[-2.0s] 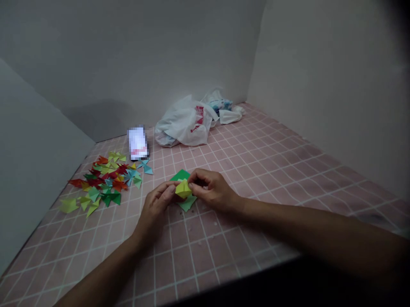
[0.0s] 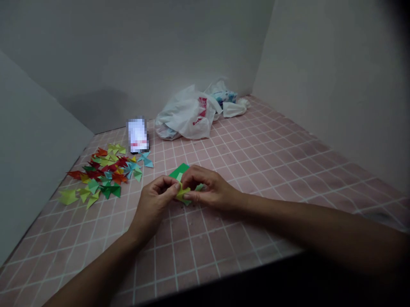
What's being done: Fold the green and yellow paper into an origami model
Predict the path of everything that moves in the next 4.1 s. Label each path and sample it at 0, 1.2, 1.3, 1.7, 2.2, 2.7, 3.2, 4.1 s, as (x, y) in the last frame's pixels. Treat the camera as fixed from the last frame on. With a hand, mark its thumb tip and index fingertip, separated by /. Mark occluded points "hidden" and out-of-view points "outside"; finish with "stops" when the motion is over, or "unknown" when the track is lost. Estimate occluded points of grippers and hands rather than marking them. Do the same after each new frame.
yellow origami paper: (183, 194) (186, 196) (186, 196) (186, 197) (180, 190) (181, 189) (182, 191) (183, 185)
right hand: (182, 196)/(187, 192) (187, 189)/(192, 192) (187, 188)/(193, 192) (187, 188)/(194, 193) (184, 186)/(189, 185) (183, 194)/(188, 194) (183, 192)/(195, 196) (186, 186)/(191, 193)

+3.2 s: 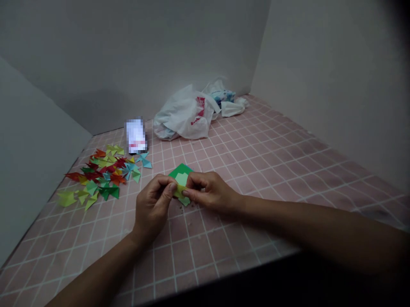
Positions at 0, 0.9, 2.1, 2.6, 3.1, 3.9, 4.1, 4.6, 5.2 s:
yellow origami paper: (180, 192) (181, 185) (182, 184) (182, 188) (185, 190) (186, 186) (187, 181) (180, 184) (186, 192)
left hand: (174, 184)/(176, 188) (184, 188)/(181, 190) (180, 187)/(179, 190) (178, 185)/(179, 192) (185, 187)/(184, 194) (186, 186)/(180, 197) (181, 182)/(176, 194) (178, 185)/(178, 187) (184, 187)/(179, 194)
right hand: (181, 193)/(193, 197) (183, 187)/(189, 193) (184, 186)/(187, 188) (185, 187)/(189, 193) (185, 183)/(190, 189) (186, 179)/(194, 184) (186, 175)/(195, 181) (183, 177)/(190, 187) (184, 179)/(191, 190)

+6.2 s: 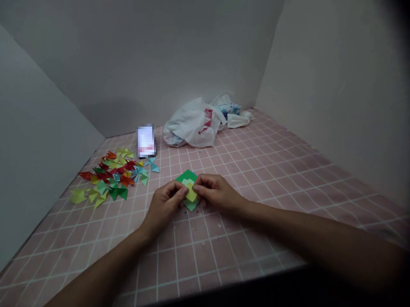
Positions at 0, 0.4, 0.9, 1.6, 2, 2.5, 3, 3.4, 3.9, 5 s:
yellow origami paper: (191, 193) (190, 192) (191, 190) (189, 194) (187, 192) (188, 191) (190, 184) (189, 186) (189, 187) (191, 189)
left hand: (189, 188)/(185, 197) (189, 188)/(184, 197) (188, 187)/(182, 190) (192, 191)/(187, 196) (189, 189)/(184, 197) (186, 188)/(183, 200) (185, 185)/(181, 182) (186, 186)/(181, 182) (186, 188)/(181, 185) (187, 187)/(184, 187)

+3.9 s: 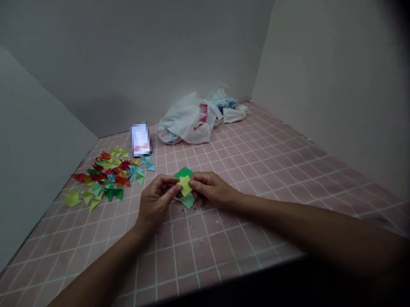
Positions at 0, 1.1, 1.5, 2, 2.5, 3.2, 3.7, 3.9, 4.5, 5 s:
left hand: (181, 186)/(177, 183) (182, 185)/(180, 185) (184, 186)/(179, 185) (184, 187)/(180, 187) (184, 187)/(180, 187) (182, 188)/(180, 192) (181, 189)/(179, 193) stops

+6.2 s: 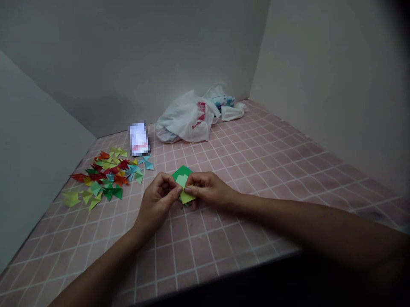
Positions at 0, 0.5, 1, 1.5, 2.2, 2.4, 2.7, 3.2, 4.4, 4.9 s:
yellow origami paper: (186, 196) (187, 187) (187, 189) (185, 186) (185, 189) (185, 191) (185, 190) (185, 189) (183, 184) (181, 181)
left hand: (183, 187)/(175, 187) (186, 188)/(183, 194) (187, 187)/(184, 190) (184, 186)/(181, 189) (182, 186)/(182, 196) (182, 186)/(181, 199) (185, 186)/(183, 197) (186, 189)/(178, 205) (186, 188)/(183, 191) (185, 187)/(181, 191)
right hand: (182, 189)/(187, 193) (185, 182)/(191, 187) (183, 185)/(188, 188) (185, 185)/(189, 187) (184, 188)/(189, 190) (182, 189)/(187, 193) (185, 186)/(190, 193) (186, 185)/(192, 192) (187, 181)/(191, 183) (186, 184)/(190, 181)

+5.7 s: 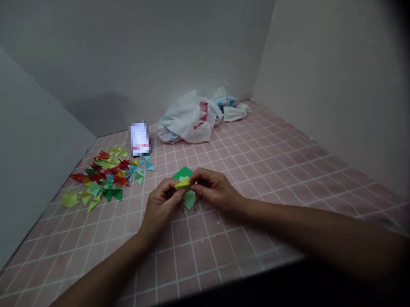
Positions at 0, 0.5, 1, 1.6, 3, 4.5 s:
left hand: (187, 190)/(184, 191) (185, 189)/(179, 179) (181, 186)/(183, 182) (180, 183)/(179, 183) (187, 190)/(184, 182) (185, 189)/(179, 184)

